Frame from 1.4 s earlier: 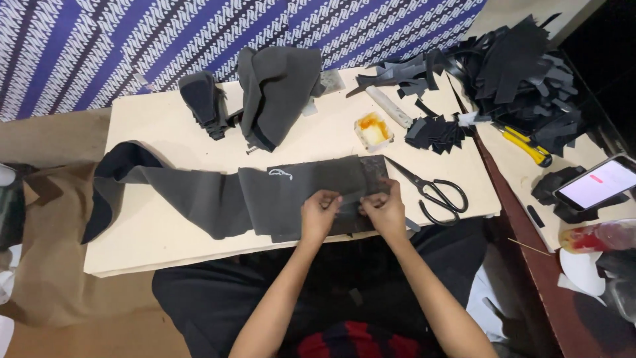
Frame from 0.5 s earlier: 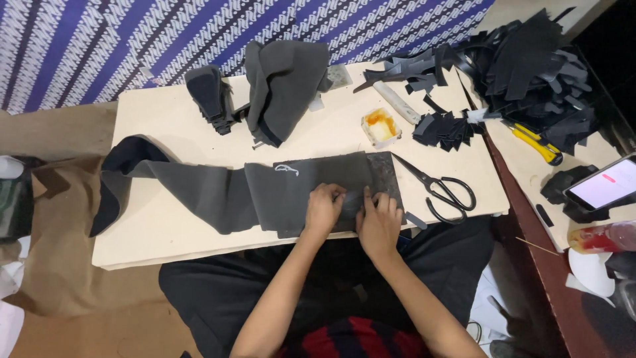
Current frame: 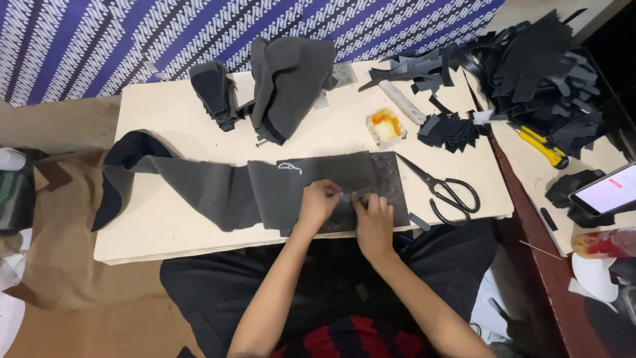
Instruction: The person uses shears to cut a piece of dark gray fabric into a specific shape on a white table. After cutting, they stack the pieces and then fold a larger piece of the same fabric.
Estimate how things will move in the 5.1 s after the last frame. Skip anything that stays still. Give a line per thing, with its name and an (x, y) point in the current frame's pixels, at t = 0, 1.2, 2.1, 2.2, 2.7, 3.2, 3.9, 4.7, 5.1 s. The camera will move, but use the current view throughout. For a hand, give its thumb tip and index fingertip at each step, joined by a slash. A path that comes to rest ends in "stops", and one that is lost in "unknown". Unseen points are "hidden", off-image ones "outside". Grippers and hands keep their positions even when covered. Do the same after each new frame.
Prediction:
small dark fabric strip: (348, 198) (354, 194) (365, 186) (365, 189) (361, 198) (361, 199) (361, 201) hidden hidden
left hand: (340, 192)/(340, 189) (341, 195)/(342, 192) (348, 182)/(343, 183) (350, 188)/(347, 188) (345, 199)/(343, 203) (344, 201)/(342, 204) (344, 202)/(341, 205) (368, 231)/(359, 204) (370, 223)/(362, 203)
right hand: (361, 212)/(354, 198) (380, 204)/(369, 195) (382, 188)/(398, 174) (383, 190)/(397, 178) (378, 200)/(389, 187) (377, 200)/(390, 188) (379, 200)/(390, 188) (364, 225)/(374, 189) (436, 132)/(458, 107)

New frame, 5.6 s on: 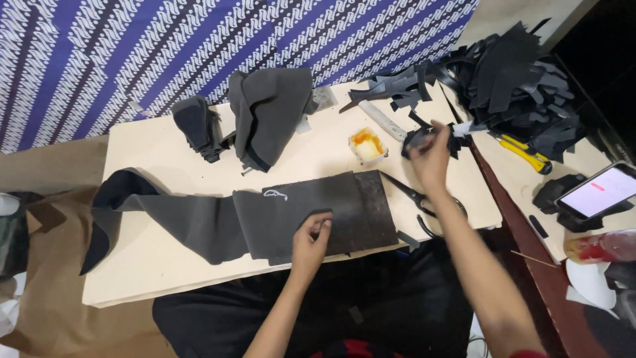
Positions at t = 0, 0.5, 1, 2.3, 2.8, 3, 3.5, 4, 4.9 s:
small dark fabric strip: (415, 142) (335, 194) (330, 198) (336, 200) (333, 204) (332, 205) (333, 202) (336, 202) (339, 209)
left hand: (328, 222)/(332, 214) (336, 196)/(332, 193) (324, 197)/(325, 193) (326, 207)/(321, 208) (324, 212)/(321, 210) (321, 213)/(321, 210) (319, 211)/(322, 208) (322, 213)/(322, 210) (315, 220)/(321, 216)
right hand: (410, 150)/(433, 123) (341, 208)/(346, 168) (369, 169)/(368, 155) (351, 193)/(355, 190) (349, 209)/(341, 194) (348, 213)/(340, 201) (340, 227)/(335, 218) (363, 195)/(369, 176) (356, 203)/(365, 184)

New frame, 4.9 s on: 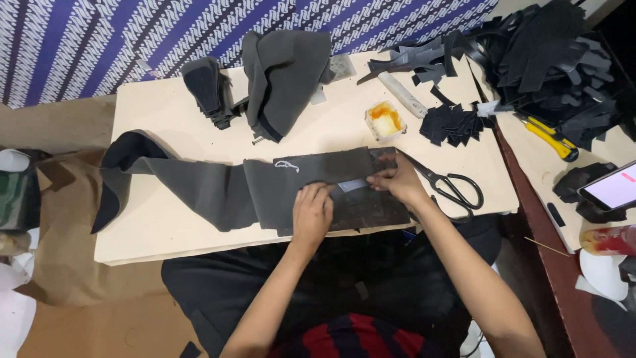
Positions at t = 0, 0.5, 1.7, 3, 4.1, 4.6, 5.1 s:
small bunch of black fabric strips: (451, 124) (451, 124) (451, 124) (451, 124) (429, 145) (429, 144) (431, 151)
left hand: (327, 195)/(333, 191) (336, 210)/(340, 197) (365, 208)/(353, 185) (369, 212)/(360, 186) (444, 151)/(432, 127) (448, 149)/(438, 131) (416, 154)/(415, 129)
right hand: (370, 180)/(380, 162) (367, 186)/(377, 166) (355, 184)/(383, 140) (427, 112)/(448, 91) (454, 129)/(457, 106) (469, 120)/(477, 96) (456, 127)/(450, 100)

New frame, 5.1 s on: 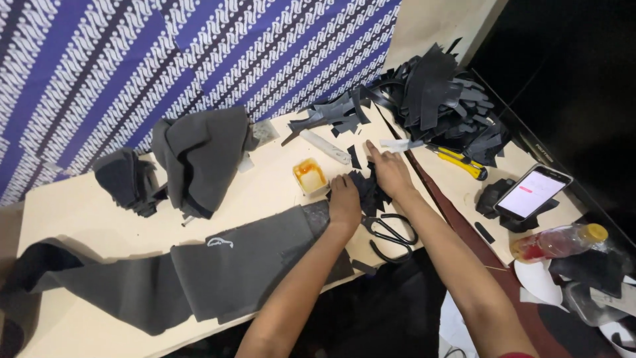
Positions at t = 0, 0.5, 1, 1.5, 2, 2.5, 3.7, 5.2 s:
small bunch of black fabric strips: (365, 193) (368, 192) (364, 190) (370, 196) (373, 195) (372, 193) (362, 179) (270, 198)
left hand: (352, 199)/(346, 175) (379, 191)/(350, 180) (387, 205)/(353, 180) (381, 190)/(370, 177) (363, 175)/(356, 165) (360, 180)/(352, 179) (352, 191)/(339, 170) (262, 198)/(247, 183)
right hand: (381, 167)/(369, 145) (369, 163)/(369, 136) (358, 160)/(367, 135) (380, 148)/(369, 135) (395, 178)/(373, 154) (384, 171)/(377, 150) (359, 186)/(376, 159) (352, 196)/(368, 179)

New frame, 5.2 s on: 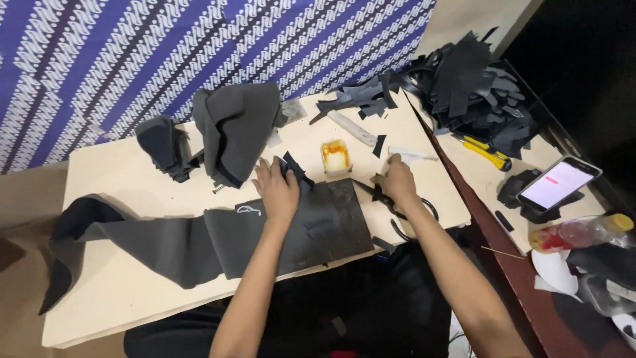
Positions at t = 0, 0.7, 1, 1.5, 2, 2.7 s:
small dark fabric strip: (379, 145) (381, 148) (380, 150) (305, 159) hidden hidden
left hand: (289, 172)/(275, 158) (283, 227)/(281, 215) (290, 219)/(287, 208) (288, 203)/(286, 189) (286, 208)/(285, 202) (281, 178)/(282, 176)
right hand: (374, 179)/(390, 164) (383, 142)/(390, 115) (381, 145)/(390, 124) (313, 156)/(321, 133) (349, 186)/(358, 169) (325, 176)/(336, 160)

